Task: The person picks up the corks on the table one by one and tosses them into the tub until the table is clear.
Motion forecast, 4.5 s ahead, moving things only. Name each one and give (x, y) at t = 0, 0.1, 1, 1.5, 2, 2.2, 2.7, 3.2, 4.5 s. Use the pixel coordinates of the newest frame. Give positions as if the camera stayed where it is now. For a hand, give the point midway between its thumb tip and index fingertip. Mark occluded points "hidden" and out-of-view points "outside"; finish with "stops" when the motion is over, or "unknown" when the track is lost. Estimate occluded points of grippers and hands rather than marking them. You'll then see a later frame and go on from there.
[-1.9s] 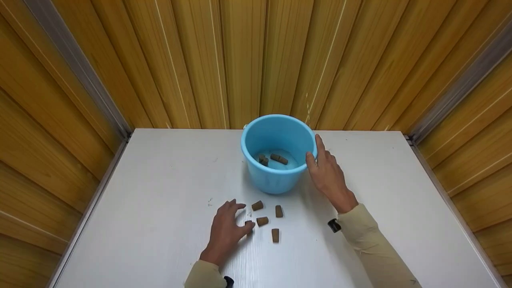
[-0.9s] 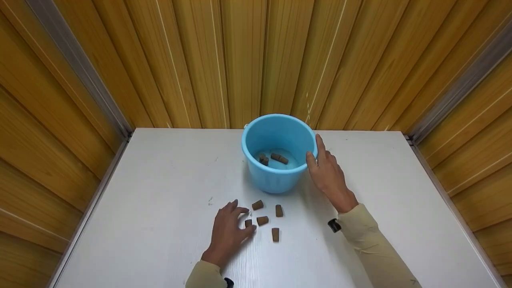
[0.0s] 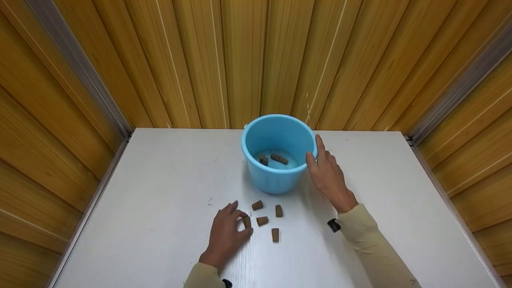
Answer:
brown cork: (247, 222) (247, 222) (243, 207) (242, 196) (242, 185) (244, 182) (244, 171) (250, 163) (260, 154)
left hand: (252, 226) (253, 226) (249, 214) (249, 200) (248, 190) (250, 186) (250, 174) (257, 166) (266, 158)

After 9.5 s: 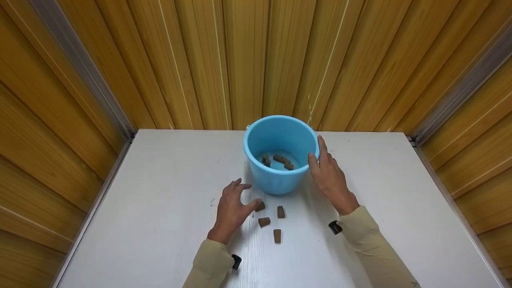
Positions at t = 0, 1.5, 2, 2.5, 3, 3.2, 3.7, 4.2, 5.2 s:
brown cork: (260, 207) (260, 207) (260, 207) (256, 203) (254, 203) (254, 203) (251, 200) (249, 197) (246, 189)

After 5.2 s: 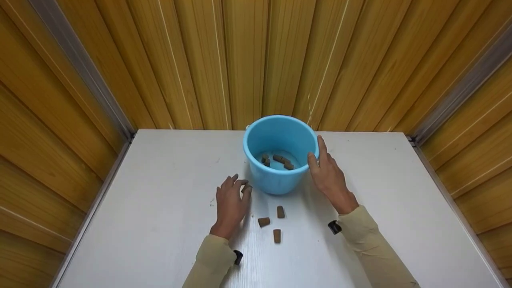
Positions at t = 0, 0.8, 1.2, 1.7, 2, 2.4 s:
brown cork: (246, 189) (243, 179) (243, 175) (243, 165) (245, 163) (250, 158)
left hand: (253, 188) (250, 179) (250, 173) (251, 163) (253, 161) (257, 156)

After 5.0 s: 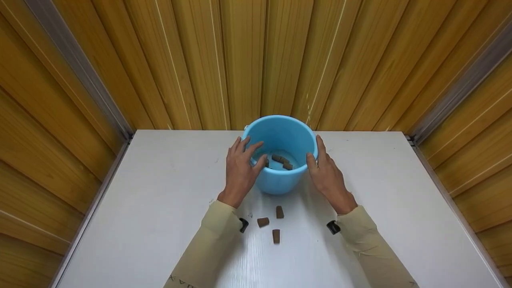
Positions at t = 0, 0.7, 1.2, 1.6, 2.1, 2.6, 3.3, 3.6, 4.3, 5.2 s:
left hand: (268, 152) (260, 152) (257, 165) (262, 184) (266, 203) (269, 211) (270, 217) (269, 219) (266, 220) (265, 218)

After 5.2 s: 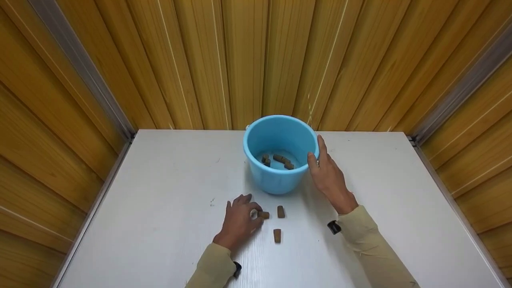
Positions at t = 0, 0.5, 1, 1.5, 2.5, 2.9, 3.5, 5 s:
brown cork: (263, 215) (261, 209) (260, 202) (262, 193) (263, 172) (263, 165) (266, 157) (268, 152)
left hand: (266, 218) (265, 213) (265, 206) (264, 196) (265, 175) (265, 167) (267, 161) (270, 156)

